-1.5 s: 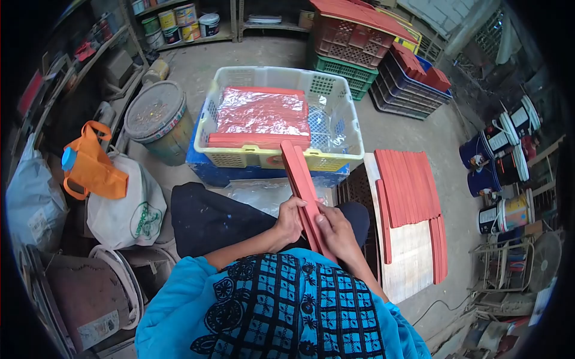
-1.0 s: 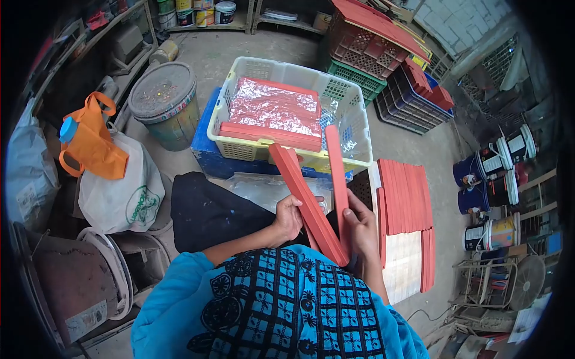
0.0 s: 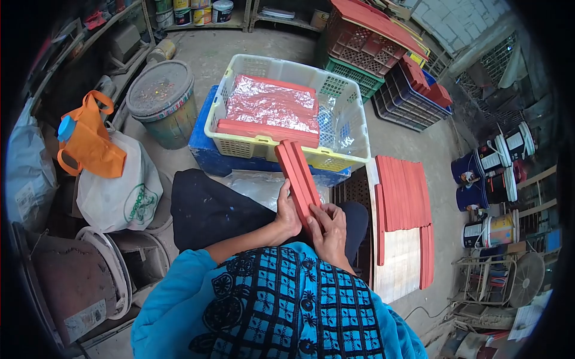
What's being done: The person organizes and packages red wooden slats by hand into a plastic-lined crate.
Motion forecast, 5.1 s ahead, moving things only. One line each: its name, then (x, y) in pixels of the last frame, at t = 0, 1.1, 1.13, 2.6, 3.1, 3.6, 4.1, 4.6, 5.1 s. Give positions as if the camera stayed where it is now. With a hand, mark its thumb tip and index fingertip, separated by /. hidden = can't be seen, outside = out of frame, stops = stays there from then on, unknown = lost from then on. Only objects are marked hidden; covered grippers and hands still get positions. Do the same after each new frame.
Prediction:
bunch of red wooden slats: (303, 191) (305, 198) (304, 199) (274, 118) (268, 120) (276, 125) (273, 117) stops
left hand: (284, 179)/(313, 186) (281, 177)/(312, 177) (281, 177)/(312, 177) (276, 163)/(280, 158) (279, 166)/(285, 162) (279, 167)/(284, 163) (282, 169)/(287, 166) (276, 164)/(280, 159) (291, 172)/(295, 171)
right hand: (316, 218)/(319, 203) (322, 209)/(311, 213) (322, 209)/(312, 210) (288, 125)/(285, 101) (275, 122)/(270, 112) (309, 109)/(313, 115) (262, 98)/(266, 98) (301, 86)/(300, 91) (407, 205)/(412, 204)

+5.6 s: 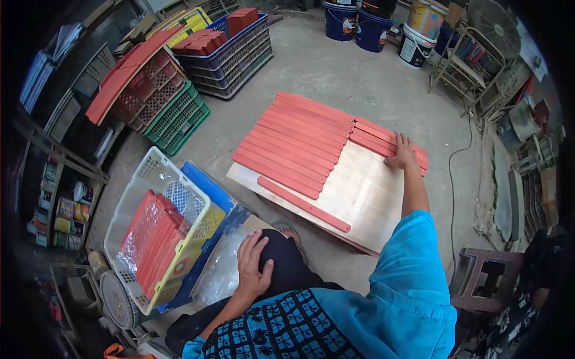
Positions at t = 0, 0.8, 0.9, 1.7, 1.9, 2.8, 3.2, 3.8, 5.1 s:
bunch of red wooden slats: (387, 145) (386, 154) (387, 159) (203, 290) (199, 294) (207, 293) (211, 288) (199, 296) (200, 297)
left hand: (271, 261)/(266, 240) (278, 258)/(271, 236) (275, 261)/(267, 237) (189, 295)/(199, 271) (187, 298)/(196, 274) (197, 301)/(201, 273) (198, 297)/(198, 272) (186, 294)/(196, 273) (179, 299)/(189, 275)
right hand: (388, 164)/(396, 131) (390, 173)/(395, 139) (389, 177)/(399, 144) (213, 281)/(197, 265) (207, 294)/(191, 278) (215, 310)/(205, 279) (207, 310)/(198, 279) (215, 328)/(200, 297) (218, 332)/(207, 296)

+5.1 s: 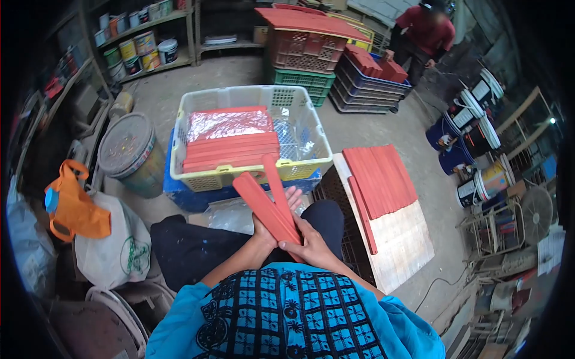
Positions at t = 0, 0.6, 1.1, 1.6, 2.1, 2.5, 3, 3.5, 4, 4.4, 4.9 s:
bunch of red wooden slats: (271, 208) (250, 108) (224, 130) (223, 130) (223, 122) (223, 126) (230, 129) stops
left hand: (261, 194)/(289, 186) (244, 206)/(248, 205) (241, 201)/(241, 197) (246, 204)/(245, 200) (248, 206)/(247, 201) (247, 204)/(247, 200) (248, 204)/(248, 199) (222, 128)/(224, 126) (217, 128)/(212, 120) (217, 128)/(210, 121) (221, 130)/(212, 119)
right hand: (281, 245)/(293, 211) (259, 130)/(261, 97) (234, 137)/(227, 117) (228, 132)/(226, 124) (230, 113)/(223, 110) (231, 123)/(221, 121) (271, 115)/(277, 121) (267, 115)/(274, 115) (250, 126)/(254, 117) (252, 123)/(259, 113) (268, 114)/(260, 124)

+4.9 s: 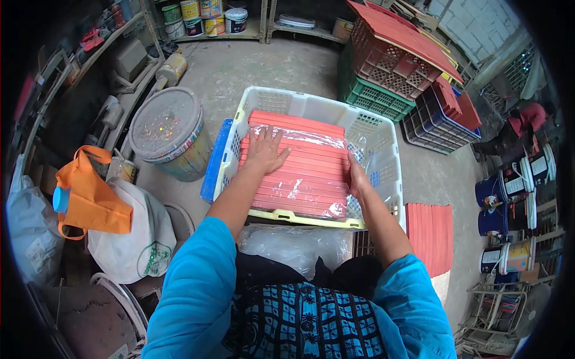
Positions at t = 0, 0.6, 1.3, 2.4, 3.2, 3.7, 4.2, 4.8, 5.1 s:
clear plastic sheet: hidden hidden hidden (288, 251) (285, 258) (269, 244) (310, 159) (301, 164) (302, 162)
left hand: (287, 150)/(278, 130) (296, 154)/(284, 133) (312, 254)/(319, 233) (273, 289)/(265, 288) (247, 240)/(251, 242) (198, 227)/(205, 229) (247, 123)/(245, 120) (286, 133)/(288, 120) (280, 125)/(283, 112)
right hand: (350, 149)/(335, 155) (351, 153)/(340, 157) (348, 167)/(357, 165) (288, 251)/(285, 252) (294, 272)/(291, 265) (325, 262)/(324, 252) (372, 152)/(373, 145) (347, 131)/(352, 120) (350, 122)/(347, 111)

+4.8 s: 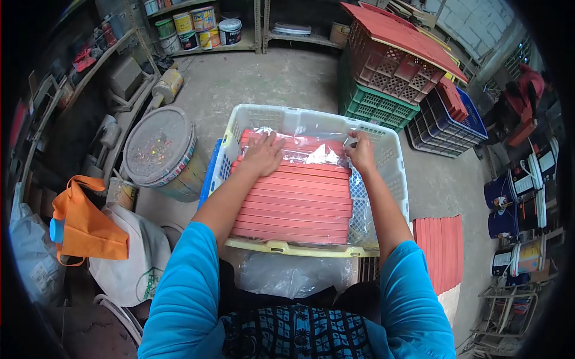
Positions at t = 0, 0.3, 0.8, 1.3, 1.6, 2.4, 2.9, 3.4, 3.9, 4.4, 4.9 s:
single red wooden slat: hidden hidden hidden hidden hidden hidden (438, 285) (413, 285) (436, 318) (423, 330) (423, 330)
left hand: (279, 154)/(281, 139) (273, 146)/(275, 130) (285, 159)/(285, 145) (276, 153)/(280, 142) (271, 152)/(278, 136) (270, 156)/(277, 135) (268, 149)/(273, 133) (274, 150)/(274, 137) (345, 145)/(349, 123) (440, 225)/(436, 214) (439, 225)/(431, 214)
right hand: (348, 147)/(352, 133) (350, 138)/(345, 126) (338, 156)/(339, 142) (328, 157)/(330, 158) (330, 160)/(335, 165) (337, 164)/(341, 154) (411, 215)/(417, 202) (413, 306)/(418, 306) (423, 334)/(426, 335) (430, 309)/(436, 307) (428, 306)/(433, 303)

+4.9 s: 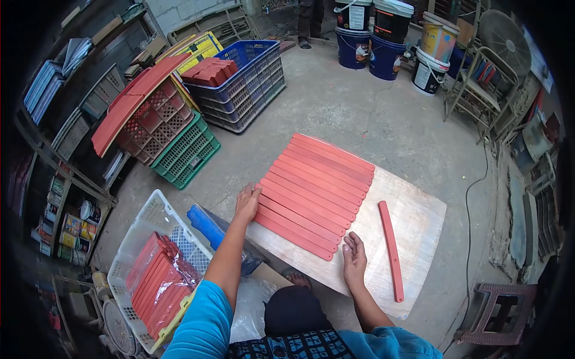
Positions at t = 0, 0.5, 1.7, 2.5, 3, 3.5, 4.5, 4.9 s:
bunch of red wooden slats: (296, 227) (301, 234) (249, 298) (237, 316) (243, 319) (243, 326) (142, 310) (126, 270)
left hand: (258, 186)/(251, 183) (256, 214)/(251, 204) (236, 296)/(247, 284) (226, 323)/(226, 302) (212, 330)/(219, 310) (176, 330)/(198, 337) (147, 335)/(150, 316) (124, 356)/(124, 346)
right hand: (345, 247)/(352, 234) (310, 265)/(315, 235) (256, 322)/(252, 297) (240, 347)/(230, 320) (234, 338)/(229, 312) (250, 326)/(233, 326) (153, 339)/(142, 306) (136, 269)/(121, 259)

